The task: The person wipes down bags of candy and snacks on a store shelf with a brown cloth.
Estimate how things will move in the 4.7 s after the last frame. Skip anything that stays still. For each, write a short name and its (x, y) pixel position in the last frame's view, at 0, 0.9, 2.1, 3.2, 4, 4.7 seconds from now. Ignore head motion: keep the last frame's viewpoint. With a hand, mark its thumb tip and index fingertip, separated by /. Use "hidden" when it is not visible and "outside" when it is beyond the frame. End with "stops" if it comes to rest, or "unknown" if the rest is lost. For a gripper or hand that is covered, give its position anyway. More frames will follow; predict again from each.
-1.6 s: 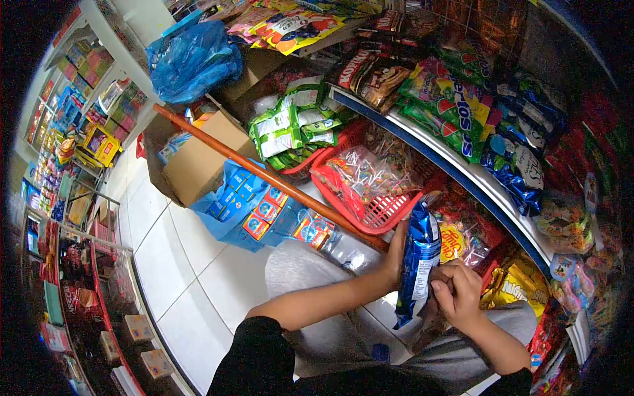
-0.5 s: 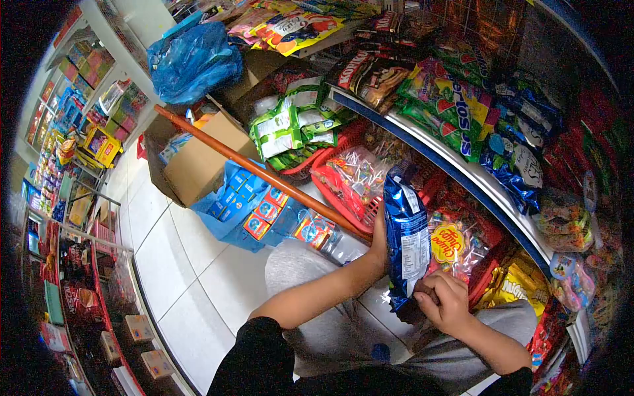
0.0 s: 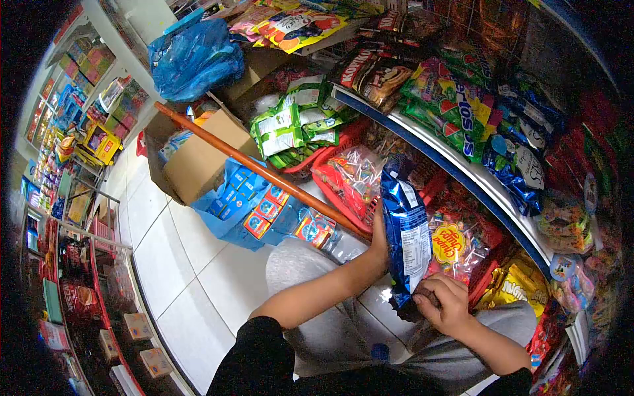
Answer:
blue and white Fres candy bag: (405, 234) (400, 223) (424, 261) (444, 254) (534, 155) (535, 157)
brown cloth: (420, 309) (425, 312) (447, 297) (432, 315) (496, 199) (496, 195)
left hand: (380, 197)/(413, 199) (371, 194)/(410, 200) (411, 214)/(439, 231) (433, 236)/(427, 230) (418, 170)/(428, 172) (423, 180)/(435, 190)
right hand: (413, 299)/(423, 289) (417, 295)/(428, 284) (447, 263)/(456, 255) (419, 295)/(421, 286) (535, 163)/(510, 172) (538, 161)/(508, 162)

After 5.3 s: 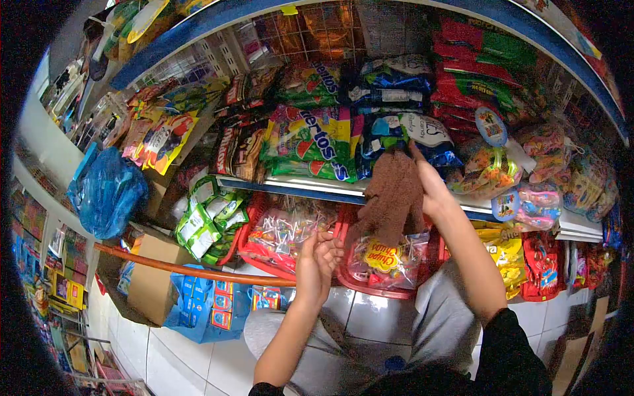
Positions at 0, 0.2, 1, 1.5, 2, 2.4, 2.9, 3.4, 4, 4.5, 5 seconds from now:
brown cloth: (392, 196) (387, 198) (368, 218) (343, 223) (315, 220) (341, 205) (325, 234) (418, 270) (504, 279) (506, 259) (481, 277)
left hand: (313, 233)/(328, 237) (312, 233)/(328, 236) (336, 239)/(341, 239) (323, 234)/(342, 228) (315, 231)/(314, 219) (333, 243)/(318, 221) (354, 260)/(291, 221) (415, 273)/(392, 234) (499, 285)/(506, 257) (510, 247)/(501, 225) (472, 270)/(490, 232)
right hand: (413, 141)/(386, 153) (409, 144)/(382, 154) (374, 174)/(361, 182) (337, 239)/(345, 184) (356, 229)/(332, 205) (353, 212)/(363, 199) (328, 257)/(328, 236) (429, 303)/(437, 276) unknown

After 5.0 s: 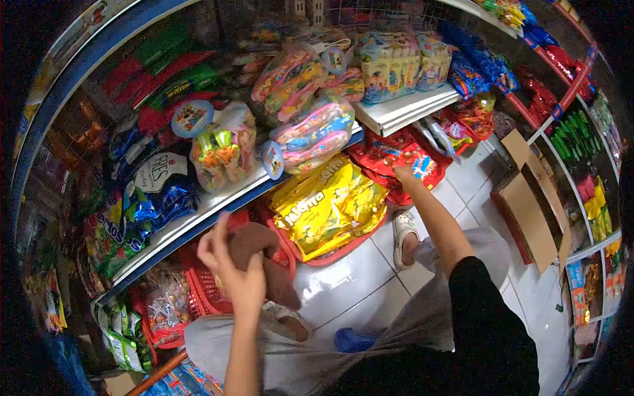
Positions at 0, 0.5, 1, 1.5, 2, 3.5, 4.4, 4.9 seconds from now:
brown cloth: (260, 257) (313, 266) (364, 313) (358, 299) (376, 299) (367, 233) (340, 267) (344, 275)
red Dynamite Chews candy bag: (398, 158) (389, 163) (346, 234) (333, 250) (343, 248) (348, 253) (354, 249) (354, 249)
left hand: (250, 255)/(225, 218) (293, 244)/(299, 245) (328, 256)/(355, 256) (313, 268)/(343, 265) (316, 243)/(348, 234) (321, 259)/(348, 239) (330, 257)/(350, 243) (332, 264)/(349, 248)
right hand: (390, 162)/(394, 163) (399, 149)/(393, 153) (389, 211)/(386, 208) (400, 275)/(372, 259) (374, 284)/(364, 277) (369, 232)/(358, 209) (354, 276)/(331, 255) (363, 281)/(338, 264)

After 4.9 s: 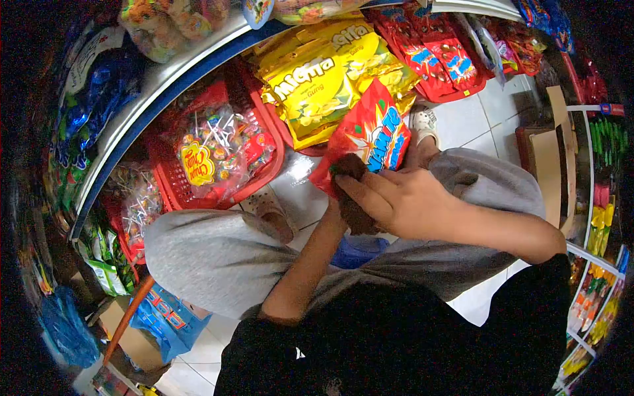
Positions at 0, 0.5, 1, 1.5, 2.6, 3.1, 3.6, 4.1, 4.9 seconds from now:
brown cloth: (352, 188) (349, 185) (350, 192) (354, 183) (399, 142) (397, 144) (398, 147) (395, 164) (393, 170)
red Dynamite Chews candy bag: (369, 147) (330, 139) (326, 140) (332, 145) (375, 183) (375, 185) (376, 188) (376, 182) (367, 176)
left hand: (334, 163)/(361, 142) (298, 149)/(325, 123) (315, 140)/(340, 124) (312, 147)/(338, 129) (393, 190)/(394, 161) (389, 187)/(391, 165) (357, 161)/(389, 155) (367, 159)/(371, 145) (365, 155)/(369, 153)
right hand: (377, 202)/(346, 171) (368, 205)/(341, 179) (370, 208)/(343, 183) (368, 206)/(340, 185) (384, 146)/(383, 130) (382, 148)/(384, 135) (384, 154)/(382, 144) (389, 158)/(390, 144) (383, 158)/(381, 145)

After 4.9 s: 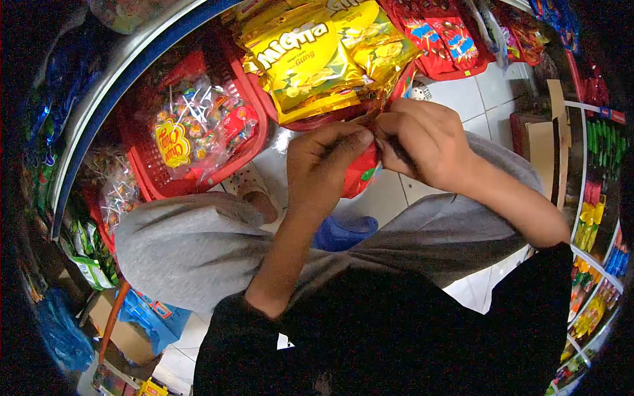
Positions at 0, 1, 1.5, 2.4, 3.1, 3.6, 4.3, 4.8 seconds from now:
brown cloth: (398, 153) (383, 160) (399, 170) (407, 160) (400, 164) (394, 165) (421, 158) (425, 165)
red Dynamite Chews candy bag: (367, 158) (363, 135) (375, 148) (370, 124) (373, 125) (369, 110) (380, 155) (369, 167)
left hand: (365, 134)/(369, 132) (356, 138)/(358, 136) (369, 148)/(375, 153) (364, 148)/(362, 146) (367, 153)/(365, 147) (368, 149)/(364, 141) (370, 154)/(373, 163) (362, 151)/(370, 159)
right hand: (386, 138)/(387, 123) (387, 141)/(377, 129) (386, 146)/(391, 137) (395, 151)/(397, 143) (383, 143)/(385, 141) (383, 142)/(384, 137) (404, 152)/(406, 145) (398, 161)/(384, 140)

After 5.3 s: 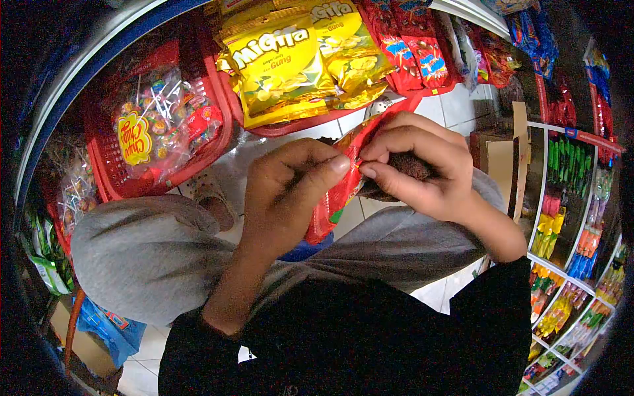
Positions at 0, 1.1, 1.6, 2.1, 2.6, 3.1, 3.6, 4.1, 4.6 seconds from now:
brown cloth: (399, 172) (369, 179) (386, 189) (380, 190) (396, 215) (402, 202) (430, 196) (427, 197) (378, 137)
red Dynamite Chews candy bag: (345, 176) (350, 169) (355, 178) (348, 179) (359, 205) (360, 202) (374, 188) (376, 177) (329, 127)
left hand: (342, 162)/(345, 169) (346, 157)/(350, 166) (348, 163)/(356, 171) (343, 162)/(346, 170) (355, 170)/(349, 182) (349, 169)/(350, 182) (338, 156)/(346, 170) (334, 152)/(341, 162) (315, 136)/(315, 145)
right hand: (372, 171)/(374, 154) (374, 160)/(375, 150) (371, 170)/(379, 161) (374, 177)/(373, 155) (383, 173)/(387, 169) (400, 112)/(389, 117) (454, 102)/(447, 109) (460, 150)/(462, 149) (410, 116)/(382, 109)

